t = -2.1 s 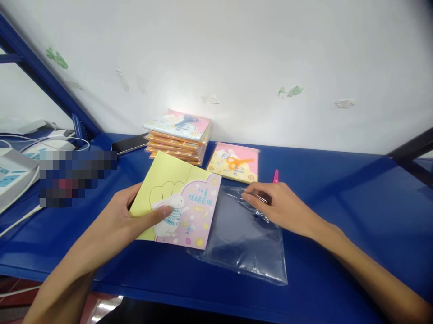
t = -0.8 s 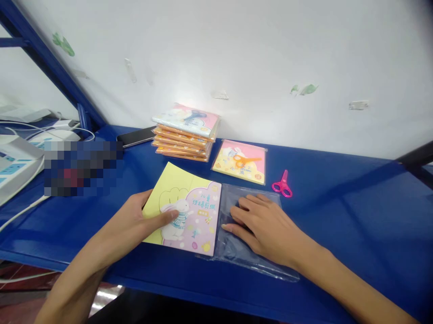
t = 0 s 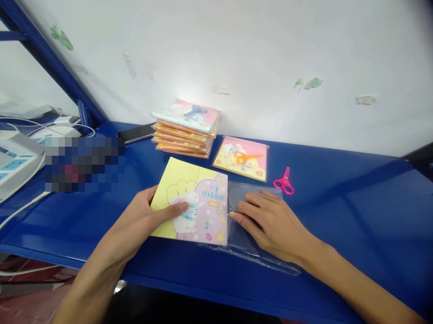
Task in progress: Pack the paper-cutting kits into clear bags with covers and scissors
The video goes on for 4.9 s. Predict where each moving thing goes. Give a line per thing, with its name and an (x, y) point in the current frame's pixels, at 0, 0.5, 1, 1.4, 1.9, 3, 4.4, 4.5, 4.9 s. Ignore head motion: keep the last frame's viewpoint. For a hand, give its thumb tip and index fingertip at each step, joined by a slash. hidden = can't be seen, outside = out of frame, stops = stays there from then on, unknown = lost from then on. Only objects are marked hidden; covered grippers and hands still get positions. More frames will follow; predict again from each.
yellow paper stack with purple rabbit cover: (191, 203) (186, 213) (193, 222) (189, 221) (190, 220) (205, 222) (224, 195) (221, 197) (223, 206)
clear plastic bag: (252, 227) (255, 227) (265, 238) (263, 239) (263, 239) (271, 253) (224, 196) (222, 197) (223, 206)
pink scissors: (285, 182) (285, 182) (285, 182) (285, 182) (285, 182) (285, 182) (285, 182) (285, 182) (283, 172)
left hand: (192, 208)/(185, 194) (190, 216)/(174, 192) (196, 223)/(178, 197) (193, 221)/(175, 196) (193, 221)/(177, 195) (201, 225)/(190, 185) (210, 166)/(207, 165) (209, 165)/(199, 165) (207, 167)/(204, 176)
right hand: (235, 216)/(240, 221) (233, 216)/(244, 222) (235, 209)/(244, 212) (233, 214)/(240, 214) (240, 209)/(245, 217) (251, 195)/(255, 182) (285, 167)/(282, 160) (276, 184)/(275, 168) (270, 174)/(280, 174)

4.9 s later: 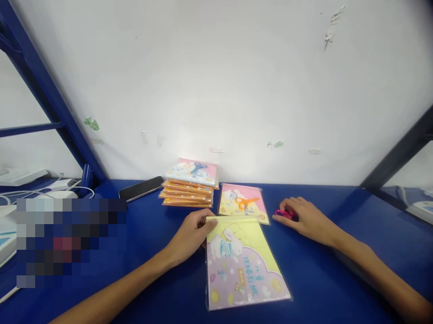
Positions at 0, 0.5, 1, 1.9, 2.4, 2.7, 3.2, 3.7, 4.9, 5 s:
yellow paper stack with purple rabbit cover: (244, 261) (251, 287) (249, 281) (250, 283) (251, 287) stops
clear plastic bag: (244, 261) (251, 286) (249, 279) (250, 282) (251, 286) stops
pink scissors: (285, 214) (259, 223) (273, 199) (259, 224) (247, 227) (246, 231) (242, 234) (240, 237) (248, 260) (248, 259)
left hand: (222, 219)/(218, 228) (222, 229)/(213, 249) (217, 229)/(221, 235) (227, 254)/(238, 243) (230, 255)/(236, 241) (230, 255)/(237, 238) (231, 254)/(236, 239) (229, 254)/(236, 238) (220, 234)/(221, 223) (220, 234)/(221, 235)
right hand: (274, 217)/(282, 215) (261, 203)/(253, 201) (266, 200)/(265, 190) (253, 221)/(268, 231) (251, 217)/(256, 230) (250, 220)/(247, 215) (249, 224)/(243, 214) (251, 231)/(237, 219) (251, 234)/(250, 227) (252, 232)/(252, 233)

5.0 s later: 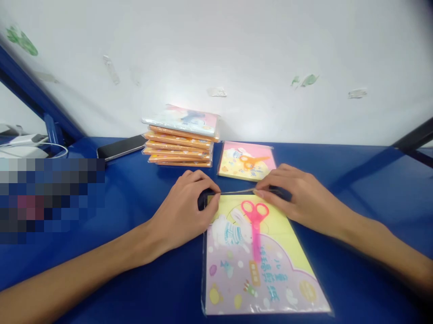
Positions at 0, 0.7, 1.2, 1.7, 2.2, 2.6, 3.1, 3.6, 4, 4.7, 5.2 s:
yellow paper stack with purple rabbit cover: (258, 250) (259, 243) (249, 241) (246, 245) (247, 245) (246, 247) (246, 247) (246, 246) (248, 245) (243, 232) (268, 177)
clear plastic bag: (258, 250) (259, 242) (249, 241) (246, 245) (247, 245) (246, 247) (246, 247) (246, 246) (248, 245) (243, 232) (268, 177)
pink scissors: (256, 224) (266, 223) (252, 222) (249, 224) (249, 224) (249, 224) (248, 225) (249, 225) (249, 224) (250, 225) (268, 162)
left hand: (218, 195)/(219, 196) (211, 183)/(218, 181) (215, 180)/(220, 184) (213, 190)/(220, 188) (212, 197)/(225, 196) (225, 219)/(242, 205) (223, 221)/(237, 210) (213, 216)/(231, 213) (208, 203)/(214, 210) (223, 191)/(217, 197) (191, 152)/(210, 161)
right hand: (259, 192)/(258, 194) (283, 175)/(273, 181) (268, 184)/(262, 186) (265, 195)/(258, 197) (267, 199)/(261, 204) (260, 208)/(243, 203) (264, 212)/(245, 207) (284, 213)/(267, 214) (300, 210)/(294, 220) (275, 187)/(263, 181) (288, 174)/(269, 172)

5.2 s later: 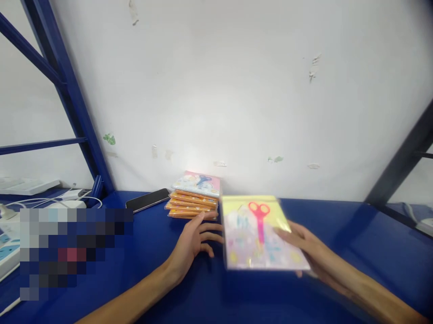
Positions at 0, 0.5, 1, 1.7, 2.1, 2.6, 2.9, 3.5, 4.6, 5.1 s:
yellow paper stack with purple rabbit cover: (260, 231) (251, 210) stops
clear plastic bag: (260, 231) (251, 210) stops
pink scissors: (260, 219) (253, 206) stops
pink paper stack with ambulance outline: (198, 184) (198, 184) (201, 187) (253, 267) (250, 270) (256, 278) (257, 280) (256, 253) (246, 248) (249, 254)
white and blue rabbit cover: (197, 185) (197, 185) (200, 189) (259, 279) (254, 279) (270, 292) (273, 293) (275, 263) (268, 265) (292, 255)
blue scissors: (202, 180) (202, 180) (205, 184) (248, 248) (244, 251) (253, 258) (257, 256) (256, 258) outside outside
clear plastic bag: (198, 184) (198, 184) (201, 187) (255, 271) (250, 272) (258, 281) (261, 283) (265, 257) (313, 224) (322, 227)
left hand: (208, 211)/(219, 216) (212, 220)/(219, 240) (212, 228)/(217, 244) (231, 244)/(227, 222) (217, 236)/(225, 227) (219, 237)/(227, 244) (228, 242)/(231, 243) (232, 245)/(226, 243) (228, 243)/(218, 237) (231, 245)/(229, 231)
right hand: (272, 229)/(263, 227) (267, 201)/(267, 205) (210, 186)/(212, 200) (259, 241)/(246, 229) (255, 244)/(244, 234) (270, 246)/(246, 227) (273, 247)/(248, 227) (270, 223)/(265, 221) (305, 194)/(304, 207) (283, 226)/(298, 241)

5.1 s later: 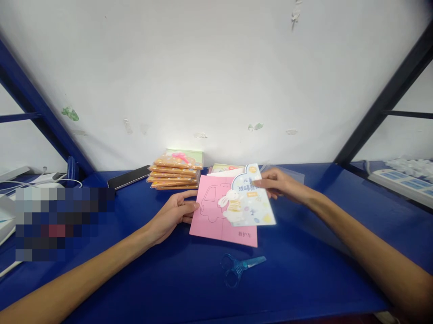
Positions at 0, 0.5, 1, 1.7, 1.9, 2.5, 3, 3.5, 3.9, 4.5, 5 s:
pink paper stack with ambulance outline: (223, 211) (218, 225) (219, 227) (219, 227) (219, 228) (215, 216) (215, 217) stops
white and blue rabbit cover: (248, 200) (293, 206) (296, 208) (299, 201) stops
blue scissors: (240, 267) (240, 267) (240, 267) (240, 267) (240, 267) (240, 267) (257, 276) (274, 229) (253, 208) (253, 211) (253, 211)
green paper stack with orange cover: (181, 159) (181, 159) (181, 159) (181, 159) (181, 159) (181, 159) (181, 159) (181, 159) (181, 159) (179, 165) (185, 175)
pink scissors: (181, 157) (181, 157) (181, 157) (181, 157) (181, 157) (181, 157) (181, 157) (181, 157) (181, 157) (174, 162) (179, 172)
clear plastic bag: (181, 159) (181, 159) (181, 159) (181, 159) (181, 159) (181, 159) (181, 159) (181, 159) (181, 159) (179, 165) (185, 175)
left hand: (205, 204)/(206, 195) (202, 212)/(206, 204) (198, 214)/(209, 208) (200, 213)/(208, 212) (200, 214)/(209, 211) (195, 206)/(204, 202) (191, 211)/(200, 208) (194, 202)/(195, 213) (181, 187)/(189, 164) (168, 176)/(179, 165) (178, 188)/(183, 190)
right hand: (252, 183)/(264, 195) (291, 189)/(320, 196) (294, 171)/(309, 181) (248, 192)/(257, 191) (240, 193)/(249, 192) (246, 241)/(248, 231) (274, 283)/(275, 270) (286, 241)/(295, 240) (251, 201)/(264, 211) (248, 188)/(254, 196) (250, 181)/(251, 188)

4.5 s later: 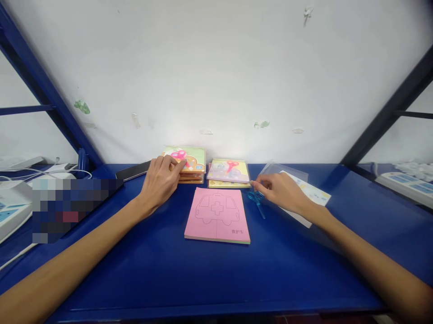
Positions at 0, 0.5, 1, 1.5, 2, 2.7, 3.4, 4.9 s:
green paper stack with orange cover: (185, 159) (190, 170) (209, 195) (216, 203) (224, 204) (240, 182) (264, 153) (285, 164)
pink scissors: (180, 157) (184, 166) (209, 192) (212, 194) (217, 189) (230, 178) (258, 149) (250, 197)
clear plastic bag: (185, 159) (190, 170) (210, 194) (217, 202) (224, 205) (214, 193) (210, 185) (166, 208)
left hand: (174, 169)/(185, 159) (184, 181)/(188, 184) (205, 210)/(204, 219) (206, 216)/(203, 219) (200, 204)/(210, 200) (194, 186)/(198, 181) (185, 178)/(191, 174) (141, 200)/(159, 195)
right hand: (252, 184)/(257, 193) (254, 177)/(255, 184) (248, 185)/(246, 183) (251, 182)/(243, 186) (246, 191)/(243, 195) (257, 171)/(262, 180) (288, 157)/(294, 156) (306, 149)/(317, 156)

